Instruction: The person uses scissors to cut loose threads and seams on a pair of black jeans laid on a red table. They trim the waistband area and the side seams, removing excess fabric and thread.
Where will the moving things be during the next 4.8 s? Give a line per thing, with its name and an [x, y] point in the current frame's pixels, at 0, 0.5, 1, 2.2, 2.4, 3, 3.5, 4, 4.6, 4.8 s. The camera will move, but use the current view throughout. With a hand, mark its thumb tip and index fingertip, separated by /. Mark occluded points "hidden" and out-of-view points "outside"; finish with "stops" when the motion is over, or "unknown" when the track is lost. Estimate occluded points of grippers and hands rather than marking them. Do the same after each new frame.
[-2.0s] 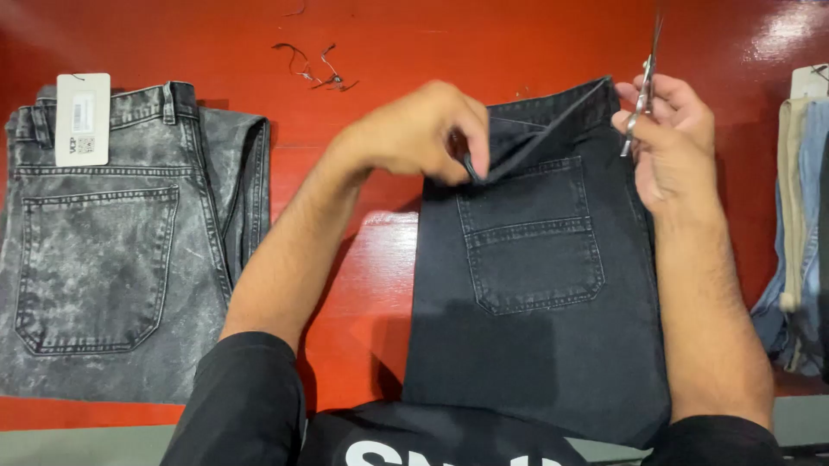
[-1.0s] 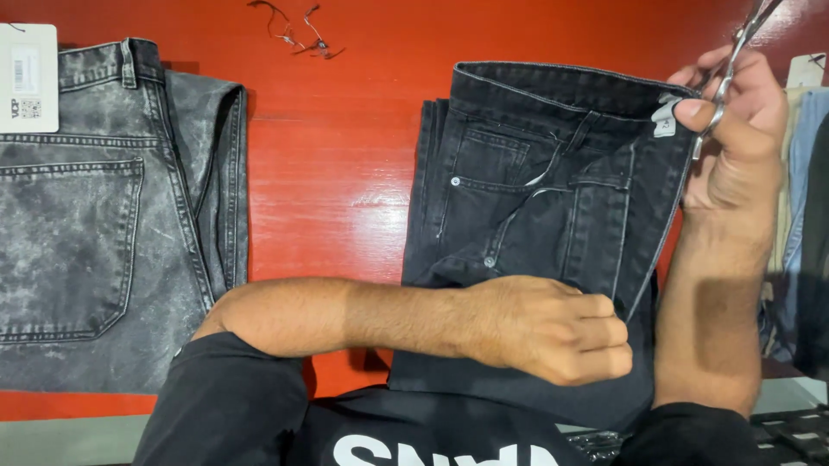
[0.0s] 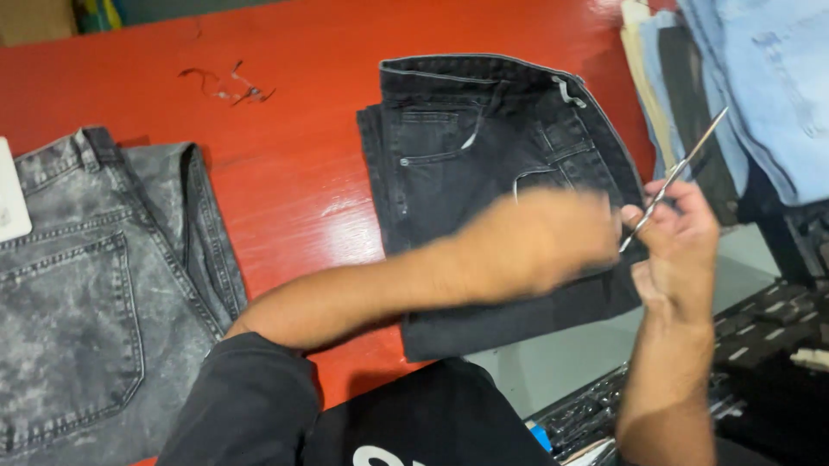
black jeans: [499, 201] [514, 204] [513, 207] [494, 240] [493, 239] [491, 233] [491, 233] [499, 233] stops
silver scissors: [671, 179] [700, 157] [719, 171] [634, 145] [640, 152] [631, 155] [634, 160] [625, 168] [618, 206] [633, 205]
left hand: [587, 262]/[613, 254] [607, 81]/[587, 87] [598, 101]/[602, 107] [552, 140]/[598, 126] [585, 171]/[599, 155] [567, 167]/[552, 159] [588, 157]/[567, 164] [605, 155]/[595, 157] [582, 124]/[574, 135] [572, 131]/[574, 141]
right hand: [625, 210]/[654, 189] [672, 181]/[701, 152] [701, 187]/[722, 170] [595, 176]/[622, 158] [601, 180]/[631, 160] [596, 176]/[624, 165] [598, 177]/[624, 169] [596, 188]/[625, 173] [628, 262]/[608, 221] [652, 250]/[624, 221]

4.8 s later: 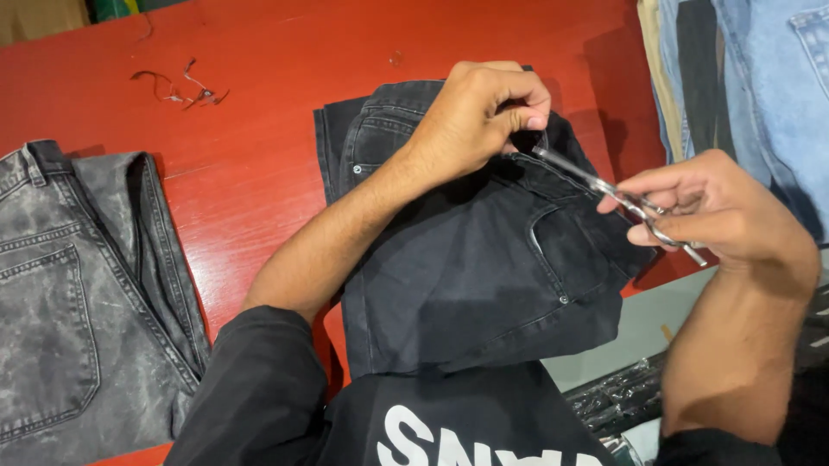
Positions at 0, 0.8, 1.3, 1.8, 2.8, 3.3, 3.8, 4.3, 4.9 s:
silver scissors: [611, 192] [589, 182] [605, 176] [623, 154] [601, 232] [597, 212] [572, 211] [562, 205] [568, 198]
left hand: [535, 117]/[535, 129] [525, 95]/[521, 97] [178, 62]/[152, 41] [565, 167]/[562, 144] [524, 178]/[515, 188] [545, 163]/[538, 165] [536, 169]/[542, 147] [532, 174]/[521, 140] [533, 173]/[520, 139]
right hand: [632, 239]/[603, 209] [615, 218]/[581, 205] [629, 219]/[588, 196] [645, 208]/[603, 187] [623, 275]/[601, 250] [602, 261]/[608, 248] [560, 256]/[592, 241] [554, 252]/[581, 237] [571, 243]/[604, 238]

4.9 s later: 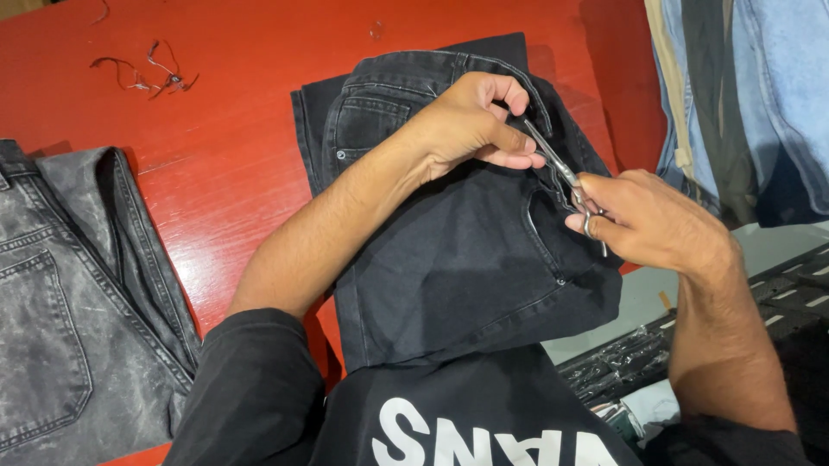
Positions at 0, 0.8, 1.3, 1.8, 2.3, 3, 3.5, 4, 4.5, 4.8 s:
silver scissors: [567, 175] [644, 156] [552, 172] [528, 174] [498, 155] [490, 155] [484, 152] [498, 153] [500, 154] [492, 152]
left hand: [531, 150]/[516, 114] [408, 17]/[412, 13] [426, 99]/[432, 72] [418, 93]/[417, 97] [410, 89]/[418, 87] [410, 98]/[413, 99] [396, 83]/[400, 83] [421, 108]/[432, 81] [413, 100]/[419, 100] [396, 90]/[401, 95]
right hand: [571, 222]/[605, 215] [608, 217]/[627, 199] [530, 230]/[526, 200] [513, 226]/[494, 200] [498, 212]/[517, 195] [502, 201]/[514, 182] [507, 198]/[525, 180] [519, 202]/[532, 171] [519, 203]/[538, 182] [510, 200]/[531, 178]

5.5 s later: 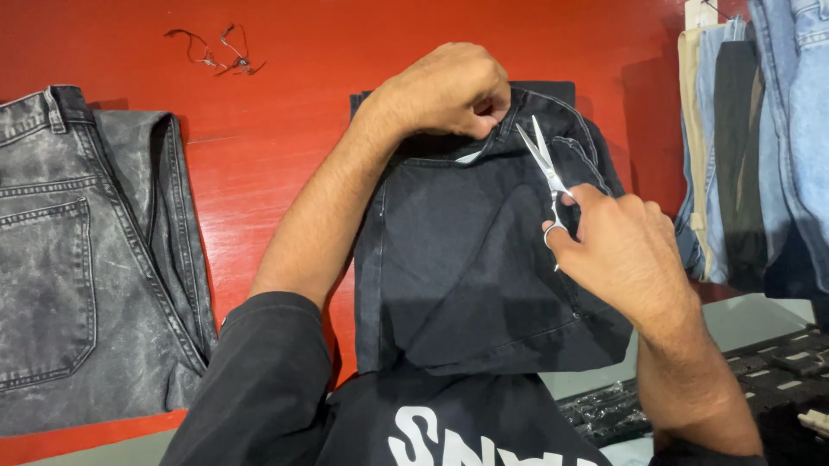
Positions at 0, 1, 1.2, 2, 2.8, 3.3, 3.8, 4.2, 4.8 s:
silver scissors: [553, 179] [545, 178] [539, 179] [520, 172] [564, 197] [562, 200] [551, 194] [559, 170] [552, 171]
left hand: [480, 118]/[482, 121] [475, 123]/[471, 124] [477, 118]/[471, 120] [475, 118]/[472, 122] [301, 23]/[317, 15] [525, 119]/[514, 96] [488, 120]/[505, 115] [548, 141]/[522, 90] [551, 145]/[523, 101]
right hand: [555, 229]/[570, 201] [549, 226]/[569, 199] [545, 226]/[570, 209] [538, 199]/[553, 201] [559, 247]/[592, 231] [560, 248]/[587, 232] [547, 238]/[566, 217] [529, 213]/[562, 209] [523, 209]/[564, 200]

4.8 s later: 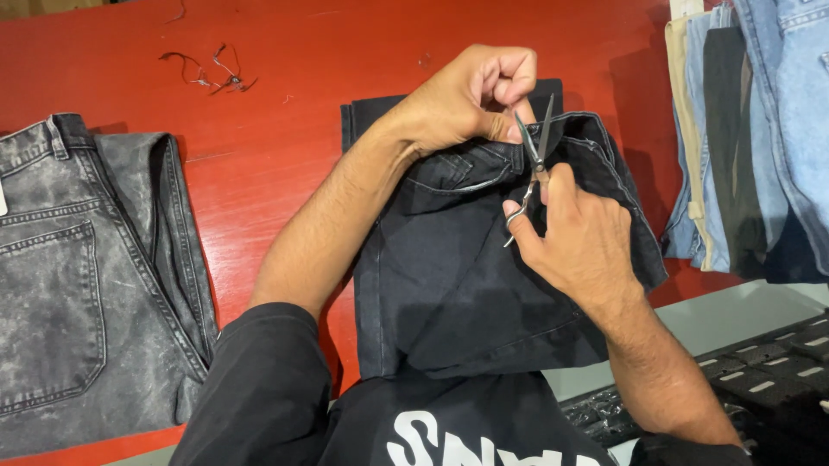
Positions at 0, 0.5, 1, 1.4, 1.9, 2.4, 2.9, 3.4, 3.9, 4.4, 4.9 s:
silver scissors: [538, 167] [538, 166] [536, 164] [535, 164] [533, 164] [532, 163] [545, 159] [573, 159] [534, 168] [529, 158] [512, 131]
left hand: [532, 141]/[501, 100] [524, 138]/[506, 101] [532, 143]/[505, 99] [537, 144]/[501, 98] [532, 146]/[497, 99] [528, 146]/[495, 99] [526, 137]/[514, 102] [528, 119]/[528, 124] [505, 82]/[507, 98] [503, 82]/[505, 83] [517, 94]/[514, 92]
right hand: [511, 206]/[551, 194] [508, 211]/[557, 197] [510, 212]/[548, 198] [509, 214]/[540, 199] [510, 211]/[538, 197] [513, 209]/[536, 194] [523, 201]/[555, 192] [535, 208]/[575, 197] [518, 213]/[551, 207] [521, 204]/[553, 201] [490, 178]/[529, 174]

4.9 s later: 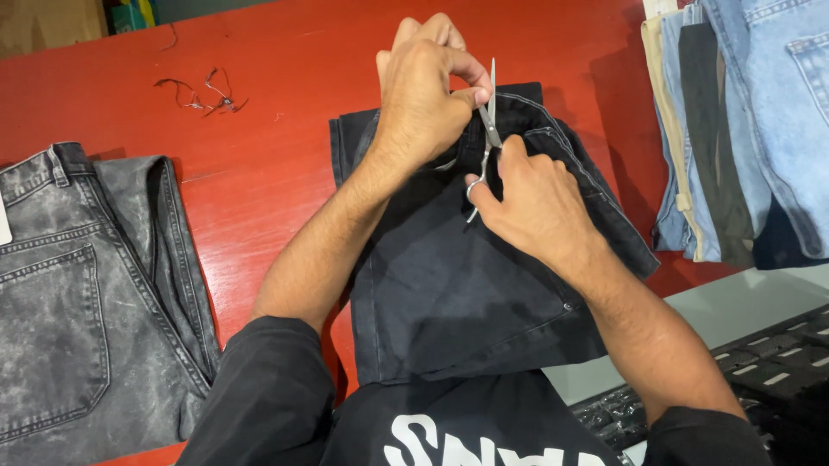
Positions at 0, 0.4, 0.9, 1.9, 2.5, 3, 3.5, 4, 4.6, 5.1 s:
silver scissors: [491, 133] [469, 143] [555, 168] [543, 109] [544, 105] [523, 185] [519, 178] [520, 170] stops
left hand: [493, 98]/[489, 96] [488, 95]/[489, 96] [233, 58]/[215, 46] [463, 134]/[457, 113] [504, 143]/[494, 152] [508, 148]/[510, 151] [509, 154]/[520, 148] [512, 157]/[515, 151] [514, 152]/[504, 155] [513, 153]/[504, 156]
right hand: [473, 180]/[512, 174] [456, 181]/[480, 180] [523, 221]/[562, 227] [506, 150]/[521, 134] [508, 152]/[516, 129] [487, 226]/[534, 215] [488, 224]/[526, 199] [490, 221]/[536, 208] [493, 221]/[527, 212] [497, 219]/[529, 211]

